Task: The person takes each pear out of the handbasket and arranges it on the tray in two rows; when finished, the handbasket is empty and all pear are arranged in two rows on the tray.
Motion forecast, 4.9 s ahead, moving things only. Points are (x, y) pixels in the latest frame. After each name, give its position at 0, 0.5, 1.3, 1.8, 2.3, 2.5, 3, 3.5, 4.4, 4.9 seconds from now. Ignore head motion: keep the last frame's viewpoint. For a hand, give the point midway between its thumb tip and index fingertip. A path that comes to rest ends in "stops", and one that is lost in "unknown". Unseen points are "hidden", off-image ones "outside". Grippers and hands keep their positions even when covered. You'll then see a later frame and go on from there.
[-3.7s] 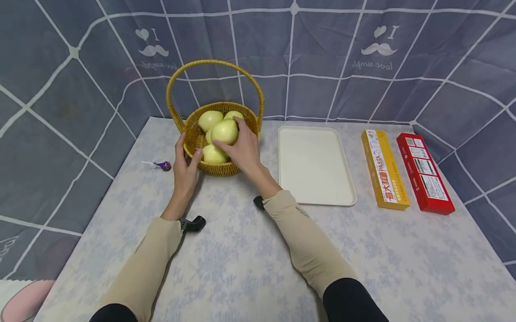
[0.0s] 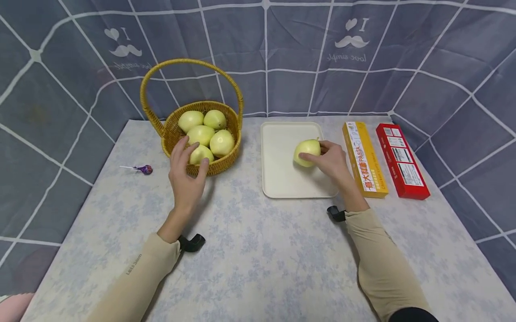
pale yellow-green pear: (307, 153) (308, 152) (313, 150) (318, 146) (327, 142) (330, 141) (331, 142) (331, 143) (293, 150) (269, 142)
white rectangular tray: (298, 159) (298, 159) (291, 160) (289, 166) (297, 166) (299, 163) (298, 158) stops
left hand: (200, 152) (255, 179) (250, 183) (245, 167) (257, 151) (259, 145) (261, 131) (266, 130) (176, 116) (158, 133)
right hand: (306, 149) (308, 148) (312, 145) (316, 141) (325, 136) (326, 136) (328, 138) (329, 139) (291, 144) (267, 136)

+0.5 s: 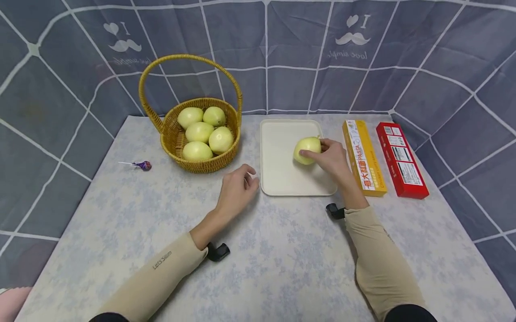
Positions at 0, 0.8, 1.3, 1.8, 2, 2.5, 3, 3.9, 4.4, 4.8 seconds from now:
pale yellow-green pear: (307, 150) (313, 148) (317, 144) (326, 140) (329, 139) (330, 140) (330, 141) (292, 148) (269, 139) (262, 135)
white rectangular tray: (297, 157) (290, 158) (288, 164) (296, 164) (298, 161) (298, 156) stops
left hand: (254, 177) (248, 180) (243, 165) (256, 149) (258, 142) (261, 129) (266, 127) (174, 112) (157, 129) (159, 132)
right hand: (307, 147) (311, 143) (316, 139) (324, 134) (326, 134) (328, 136) (328, 137) (290, 141) (266, 134) (260, 131)

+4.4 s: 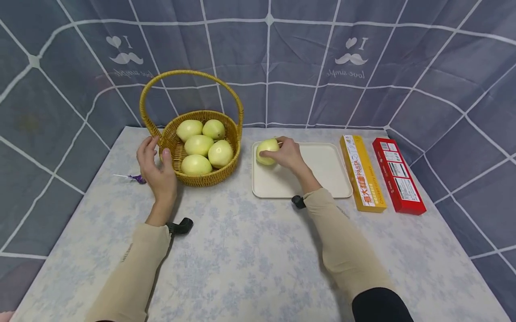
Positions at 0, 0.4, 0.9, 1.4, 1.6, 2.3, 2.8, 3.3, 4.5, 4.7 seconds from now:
right hand: (266, 146) (259, 143) (260, 140) (263, 137) (262, 144) (262, 141) (242, 134) (216, 140) (210, 149) (209, 148)

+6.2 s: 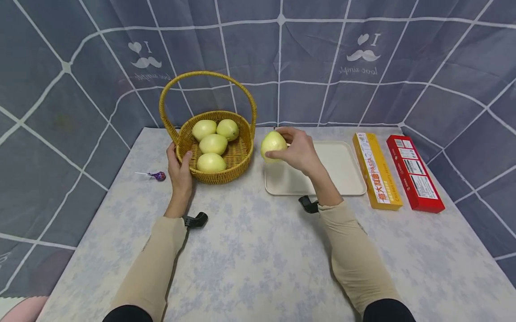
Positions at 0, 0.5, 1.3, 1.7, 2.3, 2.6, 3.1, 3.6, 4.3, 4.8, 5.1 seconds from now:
pale yellow-green pear: (273, 147) (300, 148) stops
right hand: (268, 142) (297, 142) (298, 138) (300, 139) (294, 128) (272, 133) (238, 142) (210, 153) (205, 161) (204, 159) (208, 150)

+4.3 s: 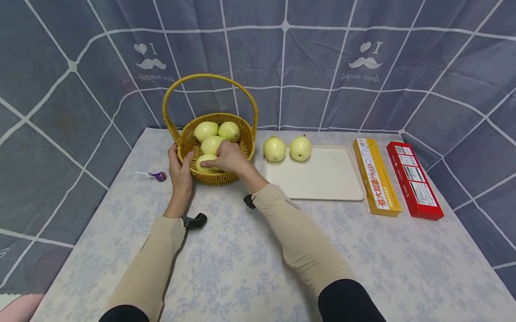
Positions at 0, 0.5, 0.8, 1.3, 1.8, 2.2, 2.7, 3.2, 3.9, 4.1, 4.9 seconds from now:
pale yellow-green pear: (209, 164) (208, 162) (213, 160) (243, 155) (282, 155) (314, 156) (330, 157) (330, 151) (331, 148) (333, 148) (328, 148)
right hand: (207, 163) (206, 161) (210, 152) (240, 150) (278, 149) (312, 150) (332, 150) (332, 145) (331, 146) (333, 145) (327, 124)

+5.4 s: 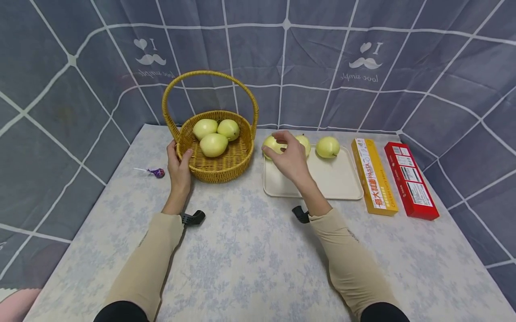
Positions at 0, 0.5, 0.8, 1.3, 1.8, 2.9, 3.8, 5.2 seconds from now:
pale yellow-green pear: (214, 145) (214, 145) (214, 145) (211, 144) (208, 149) (205, 155) (236, 154) (277, 178)
right hand: (266, 140) (225, 142) (212, 142) (206, 140) (203, 147) (199, 152) (232, 151) (283, 168)

